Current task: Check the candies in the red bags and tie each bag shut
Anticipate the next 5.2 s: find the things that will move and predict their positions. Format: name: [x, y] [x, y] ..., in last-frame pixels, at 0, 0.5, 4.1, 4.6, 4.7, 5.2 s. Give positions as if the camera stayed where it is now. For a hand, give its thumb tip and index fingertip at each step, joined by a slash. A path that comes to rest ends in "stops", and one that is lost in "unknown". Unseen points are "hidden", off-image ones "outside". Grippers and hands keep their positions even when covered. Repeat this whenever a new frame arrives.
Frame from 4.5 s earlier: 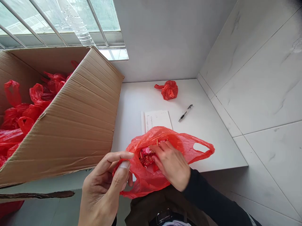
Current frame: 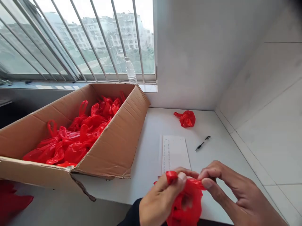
red plastic bag of candies: [185, 202] [176, 199] [99, 101] stops
red plastic bag of candies: [187, 119] [187, 119] [190, 132] [184, 163] [184, 164] [189, 168]
left hand: [186, 176]/[196, 184] [167, 180]/[185, 174] unknown
right hand: [203, 184]/[203, 194] [186, 164]/[176, 163] [195, 129]/[195, 130] [195, 163]/[190, 151] [196, 165]/[191, 153] [193, 172]/[189, 163]

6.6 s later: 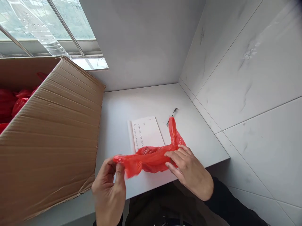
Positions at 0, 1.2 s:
red plastic bag of candies: [152, 159] [148, 177]
left hand: [123, 160]/[125, 158] [136, 174]/[130, 163]
right hand: [168, 161]/[163, 156] [159, 173]/[159, 172]

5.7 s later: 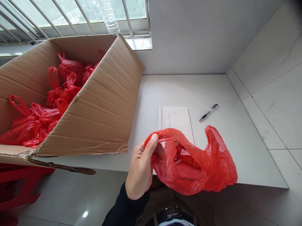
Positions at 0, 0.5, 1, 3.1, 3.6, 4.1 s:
red plastic bag of candies: [186, 164] [185, 163] [185, 163] [184, 160] [181, 158] [181, 154]
left hand: [159, 134]/[159, 155] [159, 134]/[159, 154] [159, 134]/[158, 154] [159, 135]/[158, 153] [165, 140]/[164, 162] [158, 136]/[160, 153]

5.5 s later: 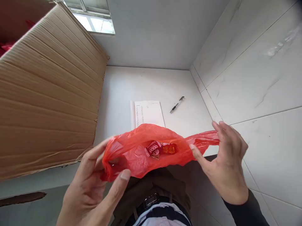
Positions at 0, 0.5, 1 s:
red plastic bag of candies: [151, 151] [183, 200] [146, 214]
right hand: [196, 145]/[212, 126] [235, 176]/[229, 162] [162, 151]/[153, 143]

